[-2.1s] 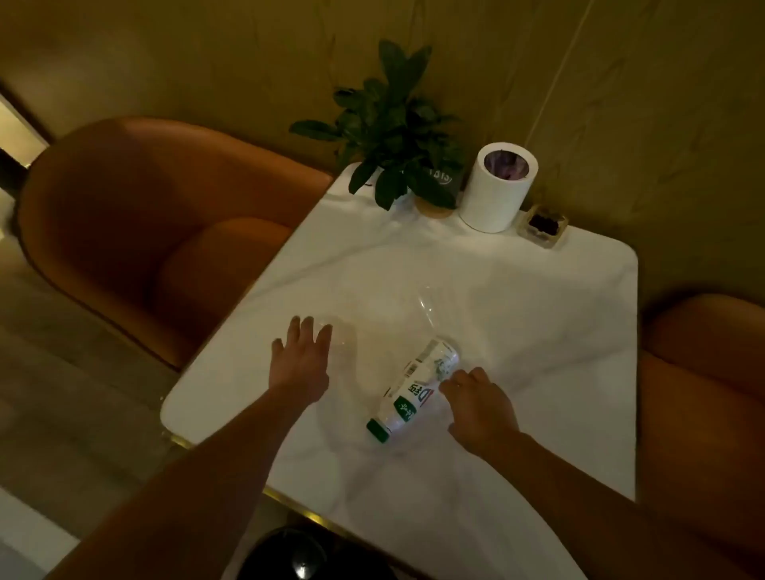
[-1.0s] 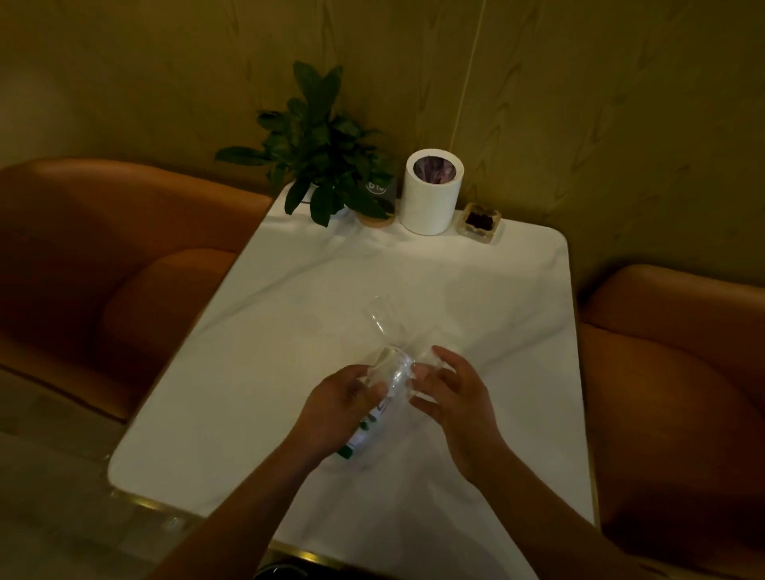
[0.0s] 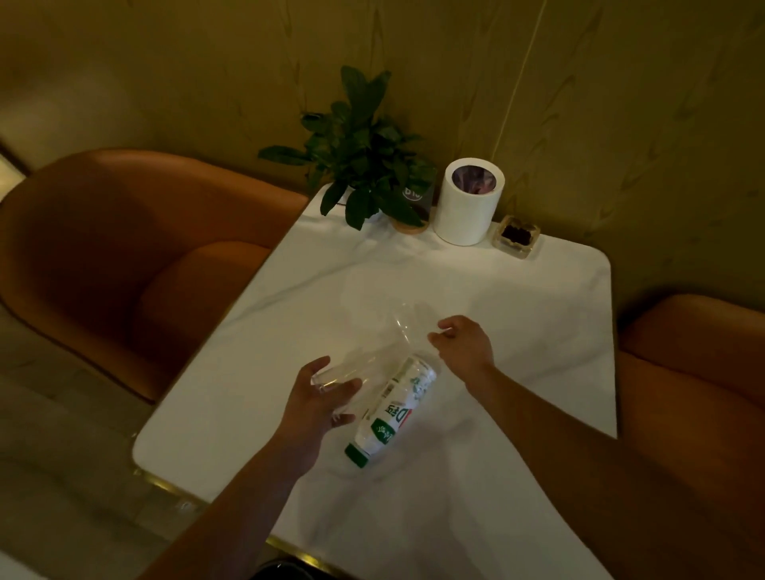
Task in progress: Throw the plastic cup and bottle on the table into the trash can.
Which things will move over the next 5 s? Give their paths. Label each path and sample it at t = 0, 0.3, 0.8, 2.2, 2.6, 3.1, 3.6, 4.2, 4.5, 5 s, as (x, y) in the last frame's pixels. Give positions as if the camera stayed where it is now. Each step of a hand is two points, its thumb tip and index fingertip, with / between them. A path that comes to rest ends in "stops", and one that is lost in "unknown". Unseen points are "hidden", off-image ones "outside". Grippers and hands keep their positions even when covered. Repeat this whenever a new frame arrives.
white bottle with green cap: (393, 409) (393, 409) (393, 409) (394, 407) (414, 415) (410, 432) (357, 525) outside outside outside
clear plastic cup: (342, 378) (335, 372) (334, 363) (279, 457) (281, 459) (291, 485) outside outside outside outside
clear plastic cup: (365, 371) (357, 363) (354, 357) (293, 454) (296, 455) (305, 483) outside outside outside hidden
clear plastic cup: (412, 323) (405, 317) (405, 345) (306, 452) (310, 451) (319, 481) outside outside outside hidden
left hand: (364, 388)/(336, 360) (350, 375)/(325, 363) (341, 358)/(321, 343) (296, 465)/(268, 434) (297, 474)/(267, 437) (314, 503)/(272, 465) outside outside outside outside
right hand: (427, 335)/(439, 326) (402, 341)/(428, 320) (415, 359)/(404, 333) (404, 426)/(370, 399) (410, 433)/(389, 396) (408, 463)/(400, 406) outside/(346, 524) outside outside outside

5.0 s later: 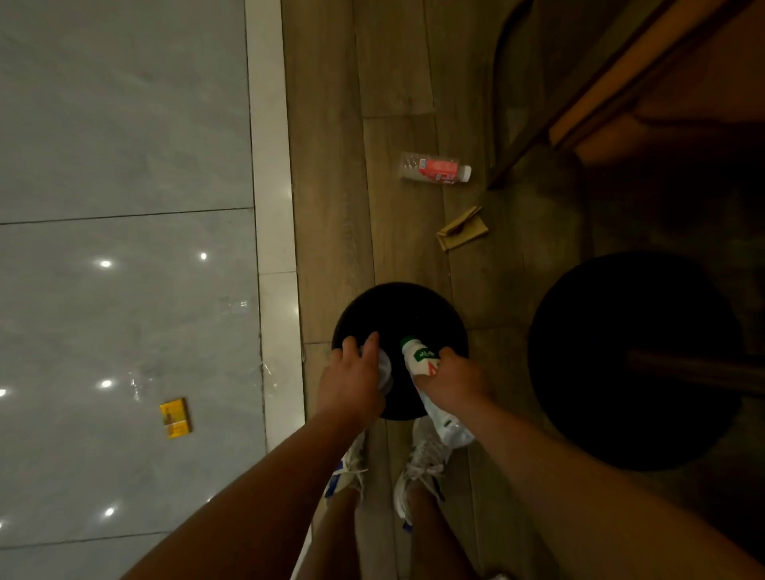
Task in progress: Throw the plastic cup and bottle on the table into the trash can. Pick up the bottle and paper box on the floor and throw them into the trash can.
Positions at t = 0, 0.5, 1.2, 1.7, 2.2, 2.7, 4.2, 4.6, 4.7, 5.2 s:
white bottle with green cap: (435, 390) (392, 340) stops
left hand: (381, 398)/(371, 333) (363, 392)/(352, 360) outside outside outside outside (405, 61)/(420, 68) (420, 158)/(440, 144) (422, 167)/(444, 150) (424, 181)/(448, 159)
right hand: (412, 374)/(436, 360) (431, 397)/(447, 376) outside/(491, 523) (321, 372)/(377, 329) (222, 11)/(270, 34) outside (421, 133)/(428, 155) (438, 202)/(452, 217) (445, 209)/(462, 226) (449, 214)/(474, 224)

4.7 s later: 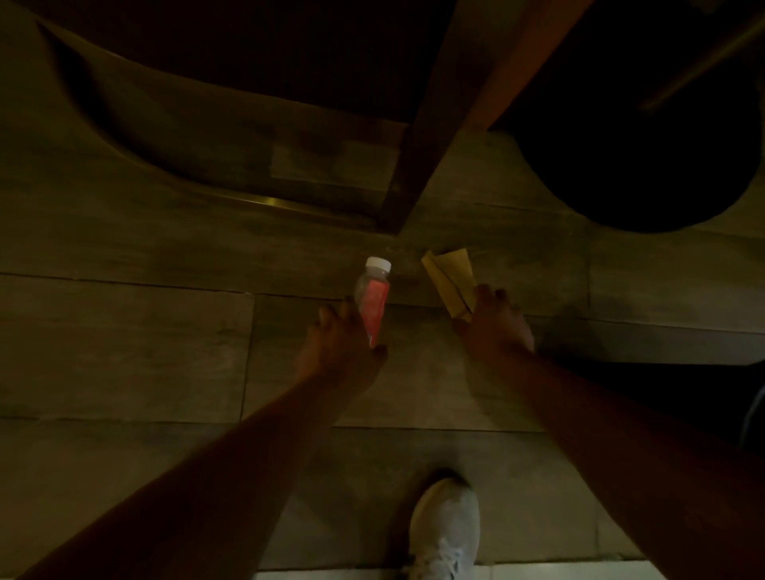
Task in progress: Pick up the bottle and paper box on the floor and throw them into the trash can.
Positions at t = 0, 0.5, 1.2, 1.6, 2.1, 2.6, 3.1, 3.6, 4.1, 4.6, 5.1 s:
clear bottle with red label: (371, 306) (370, 302) (360, 305) (343, 356) hidden hidden hidden outside (678, 406) (665, 412) (665, 412)
flattened brown paper box: (452, 282) (449, 272) (445, 288) (492, 369) hidden hidden hidden hidden outside hidden hidden
left hand: (385, 348)/(352, 301) (387, 338)/(349, 289) (367, 342)/(335, 282) (355, 458)/(305, 332) unknown
right hand: (452, 317)/(478, 292) (436, 302)/(456, 267) (448, 317)/(452, 307) (501, 432)/(497, 440) unknown

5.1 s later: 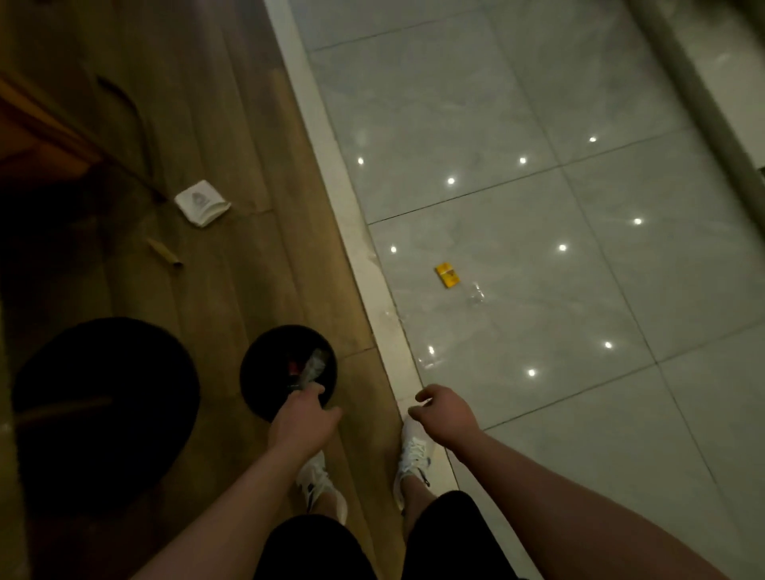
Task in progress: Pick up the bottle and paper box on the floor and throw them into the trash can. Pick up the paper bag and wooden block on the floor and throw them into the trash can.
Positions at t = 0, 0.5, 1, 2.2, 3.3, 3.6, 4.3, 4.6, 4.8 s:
white paper bag: (202, 203) (202, 203) (202, 203) (202, 203) (217, 213) (233, 195) (197, 86) (192, 68) (185, 80)
narrow tan wooden block: (165, 252) (165, 252) (165, 252) (165, 252) (174, 245) (180, 217) (118, 77) (129, 65) (144, 89)
left hand: (340, 402)/(325, 381) (407, 373)/(390, 349) (317, 254)/(306, 248) (171, 184)/(160, 192) (179, 246)/(172, 250) (187, 219)/(180, 223) (123, 73)/(118, 98) (146, 62)/(140, 91) (159, 88)/(152, 118)
right hand: (413, 407)/(420, 397) (481, 399)/(486, 391) (397, 240)/(404, 237) (215, 142)/(216, 141) (204, 194)/(206, 189) (216, 172)/(218, 169) (143, 12)/(150, 8) outside outside

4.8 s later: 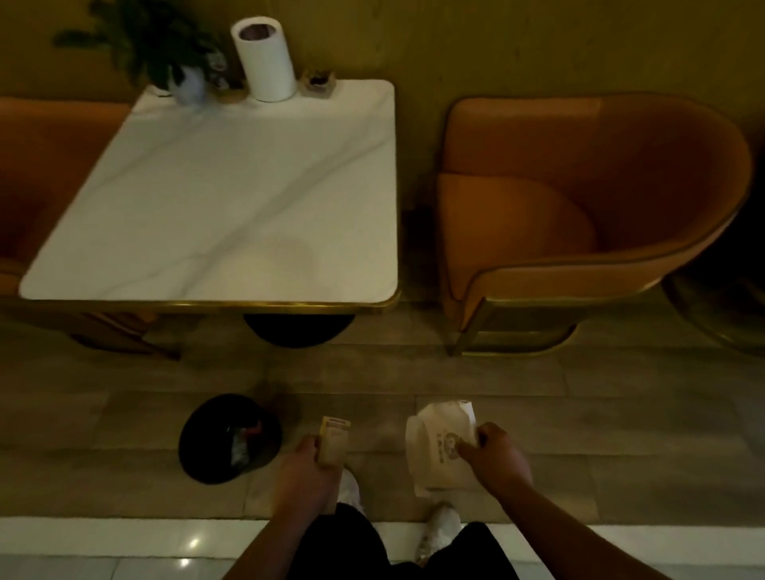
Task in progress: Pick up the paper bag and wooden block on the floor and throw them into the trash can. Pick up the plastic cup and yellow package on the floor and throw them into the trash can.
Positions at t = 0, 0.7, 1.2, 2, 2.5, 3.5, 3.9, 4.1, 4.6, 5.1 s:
white paper bag: (442, 446) (358, 403) (301, 411) (246, 431) (246, 431) (246, 431) (246, 431) (246, 431) hidden hidden
narrow tan wooden block: (333, 445) (238, 426) (173, 497) (136, 443) (136, 443) hidden hidden hidden hidden hidden
clear plastic cup: (255, 559) (255, 559) (255, 559) (255, 559) (255, 559) (255, 559) (255, 559) (255, 559) (255, 559) outside
left hand: (328, 459)/(319, 441) (243, 437)/(234, 433) (166, 492)/(166, 499) (200, 459)/(191, 467) (195, 472)/(187, 484) outside outside outside outside outside
right hand: (451, 441)/(465, 444) (337, 380)/(351, 370) (249, 398)/(259, 384) (220, 416)/(227, 408) (226, 415)/(228, 407) outside outside outside (257, 579)/(234, 572) outside

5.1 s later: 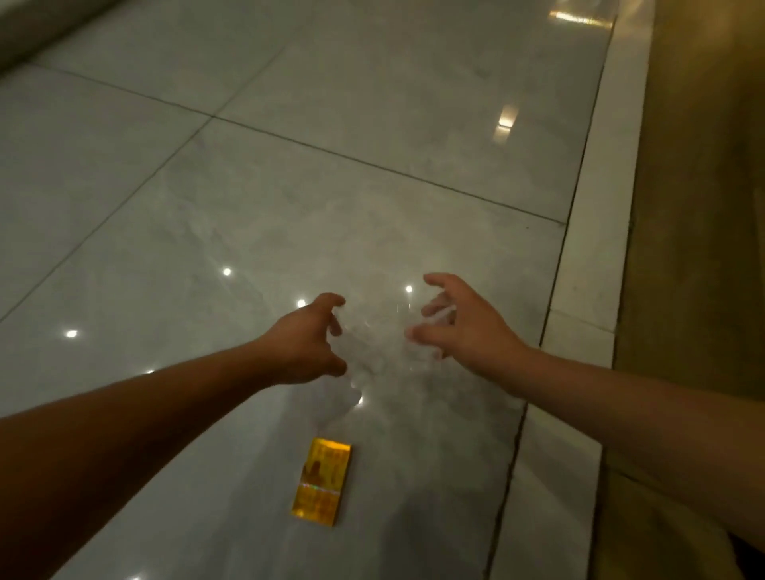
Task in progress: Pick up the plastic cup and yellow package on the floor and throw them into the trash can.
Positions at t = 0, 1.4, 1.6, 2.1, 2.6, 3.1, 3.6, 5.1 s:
yellow package: (323, 481) (323, 481) (323, 481) (323, 481) (323, 481) (323, 481) (319, 487) (456, 375)
clear plastic cup: (347, 338) (403, 320) (389, 320) (394, 296) (386, 276) (323, 294) (273, 315) (330, 354)
clear plastic cup: (421, 321) (412, 324) (398, 324) (406, 299) (398, 280) (334, 298) (282, 322) (341, 364)
clear plastic cup: hidden (493, 354) (484, 346) (454, 238) (423, 266) (345, 303) (289, 329) (352, 370)
left hand: (349, 373)/(346, 306) (419, 359)/(413, 304) (407, 365)/(403, 304) (413, 326)/(400, 280) (408, 316)/(395, 259) (336, 335)/(328, 286) (288, 355)/(284, 303) (345, 379)/(306, 329)
right hand: (401, 332)/(421, 277) (501, 381)/(486, 317) (487, 371)/(482, 307) (445, 255)/(463, 210) (436, 230)/(428, 222) (375, 289)/(370, 289) (343, 486)/(287, 463) (457, 402)/(471, 371)

